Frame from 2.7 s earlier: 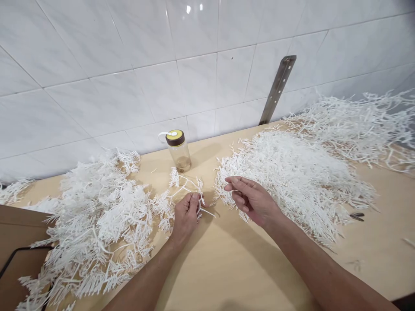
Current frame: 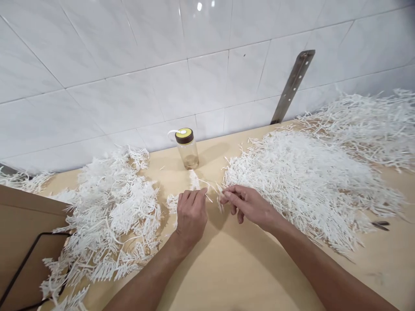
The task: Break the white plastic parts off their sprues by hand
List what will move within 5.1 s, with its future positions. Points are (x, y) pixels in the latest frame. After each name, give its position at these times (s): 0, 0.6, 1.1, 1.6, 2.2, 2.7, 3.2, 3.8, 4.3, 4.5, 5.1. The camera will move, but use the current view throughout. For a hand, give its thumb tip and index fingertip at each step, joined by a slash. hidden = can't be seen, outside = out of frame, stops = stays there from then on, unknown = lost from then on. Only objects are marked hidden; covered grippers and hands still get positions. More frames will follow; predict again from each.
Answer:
branched white plastic sprue with parts: (207, 186) (230, 192) (236, 186) (232, 195) (230, 193) (230, 195) (227, 204) (222, 200) (222, 206) (221, 206) (218, 202)
small cluster of white plastic parts: (172, 205) (184, 207) (183, 212) stops
left hand: (203, 198)/(209, 191) (209, 208)/(219, 205) (234, 233)/(248, 226) (233, 236)/(243, 237) (221, 211)/(222, 200) (222, 208)/(225, 199) (225, 210)/(224, 211) (217, 204)/(214, 210) (215, 211)/(214, 221) (214, 210)/(212, 222) (214, 206)/(215, 211)
right hand: (226, 193)/(223, 197) (230, 186)/(228, 188) (230, 194)/(230, 185) (224, 200)/(226, 192) (222, 201)/(222, 212) (222, 207)/(215, 207) (215, 211)/(212, 211) (231, 190)/(226, 192) (227, 199)/(223, 196) (227, 201)/(225, 204) (227, 199)/(229, 202)

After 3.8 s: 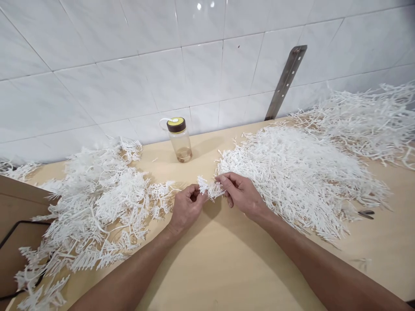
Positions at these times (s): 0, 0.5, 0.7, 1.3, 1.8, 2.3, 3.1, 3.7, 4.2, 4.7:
branched white plastic sprue with parts: (211, 188) (211, 194) (210, 195) (208, 191) (206, 191) (206, 191) (207, 195) stops
left hand: (206, 192)/(204, 199) (204, 200)/(203, 209) (203, 199)/(201, 211) (203, 195)/(204, 200) (203, 192)/(203, 188) (204, 185)/(201, 186) (207, 186)/(202, 197) (211, 191)/(196, 201) stops
right hand: (220, 178)/(216, 181) (216, 187)/(213, 184) (216, 189)/(214, 192) (216, 187)/(218, 191) (215, 189)/(216, 192) (213, 189)/(215, 193) (215, 186)/(215, 193) (231, 179)/(229, 185) (215, 189)/(210, 188) (212, 188)/(212, 191)

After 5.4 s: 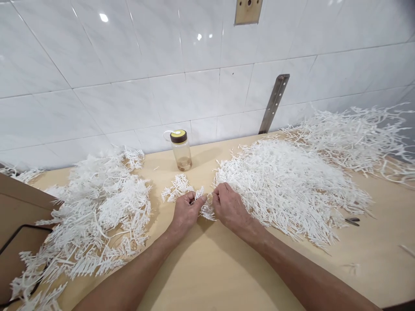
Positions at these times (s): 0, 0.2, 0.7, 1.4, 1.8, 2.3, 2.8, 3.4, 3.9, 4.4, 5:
left hand: (208, 196)/(195, 206) (207, 197)/(195, 206) (207, 195)/(194, 206) (209, 198)/(195, 209) (205, 194)/(196, 209) (206, 194)/(196, 208) (205, 195)/(195, 208) (207, 197)/(197, 210) (208, 196)/(205, 201) (204, 192)/(204, 195) (209, 196)/(202, 199)
right hand: (216, 194)/(215, 197) (213, 195)/(212, 195) (211, 198)/(207, 199) (227, 190)/(224, 193) (238, 181)/(234, 180) (214, 192)/(210, 192) (211, 196)/(207, 198) (231, 183)/(230, 186) (214, 192)/(211, 191) (208, 201)/(210, 205) (207, 198)/(203, 202)

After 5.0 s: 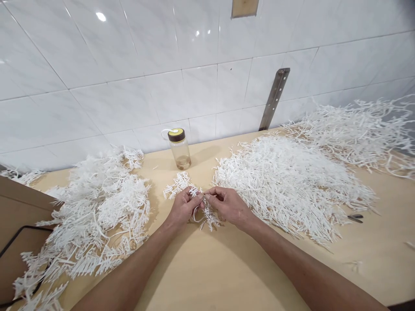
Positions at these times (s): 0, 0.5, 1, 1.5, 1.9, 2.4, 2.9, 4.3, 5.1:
branched white plastic sprue with parts: (206, 212) (206, 212) (206, 213) (204, 214) (201, 213) (202, 215) (203, 213) (206, 221) (204, 216)
left hand: (207, 194)/(201, 197) (208, 194)/(200, 202) (208, 196)/(198, 205) (205, 199)/(196, 208) (202, 196)/(194, 207) (204, 199)/(197, 208) (205, 194)/(197, 207) (204, 200)/(196, 210) (204, 194)/(196, 206)
right hand: (206, 196)/(202, 201) (209, 199)/(207, 202) (210, 198)/(209, 203) (210, 202)/(212, 207) (208, 198)/(206, 204) (216, 194)/(215, 199) (222, 183)/(219, 181) (209, 204)/(212, 210) (209, 202)/(209, 202)

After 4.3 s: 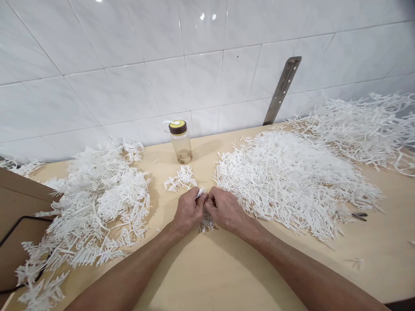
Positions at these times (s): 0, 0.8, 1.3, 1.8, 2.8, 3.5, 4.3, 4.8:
branched white plastic sprue with parts: (206, 215) (205, 211) (205, 209) (205, 207) (210, 215) (211, 201) (208, 194) (206, 194)
left hand: (205, 195)/(197, 204) (205, 188)/(196, 200) (203, 188)/(196, 198) (203, 186)/(195, 198) (213, 200)/(209, 206) (209, 190)/(205, 192) (207, 194)/(205, 192) (204, 193)/(206, 184)
right hand: (210, 199)/(213, 204) (210, 197)/(210, 197) (208, 194)/(206, 197) (208, 193)/(208, 197) (209, 194)/(205, 194) (212, 187)/(212, 185) (209, 190)/(214, 197) (211, 190)/(213, 198)

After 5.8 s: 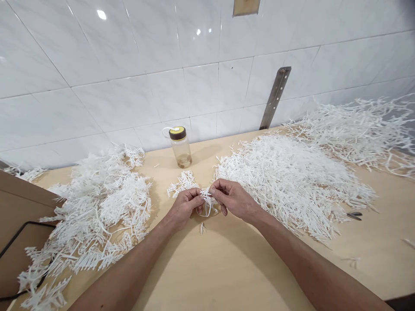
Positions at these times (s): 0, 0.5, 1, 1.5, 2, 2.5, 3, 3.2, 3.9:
branched white plastic sprue with parts: (207, 201) (205, 199) (208, 202) (208, 203) (208, 204) (210, 208) stops
right hand: (210, 190)/(213, 196) (212, 190)/(213, 193) (216, 188)/(214, 189) (214, 189)/(212, 190) (213, 192)/(210, 194) (213, 195)/(211, 198) (216, 197)/(213, 200) (216, 197)/(215, 200) (212, 194)/(215, 198)

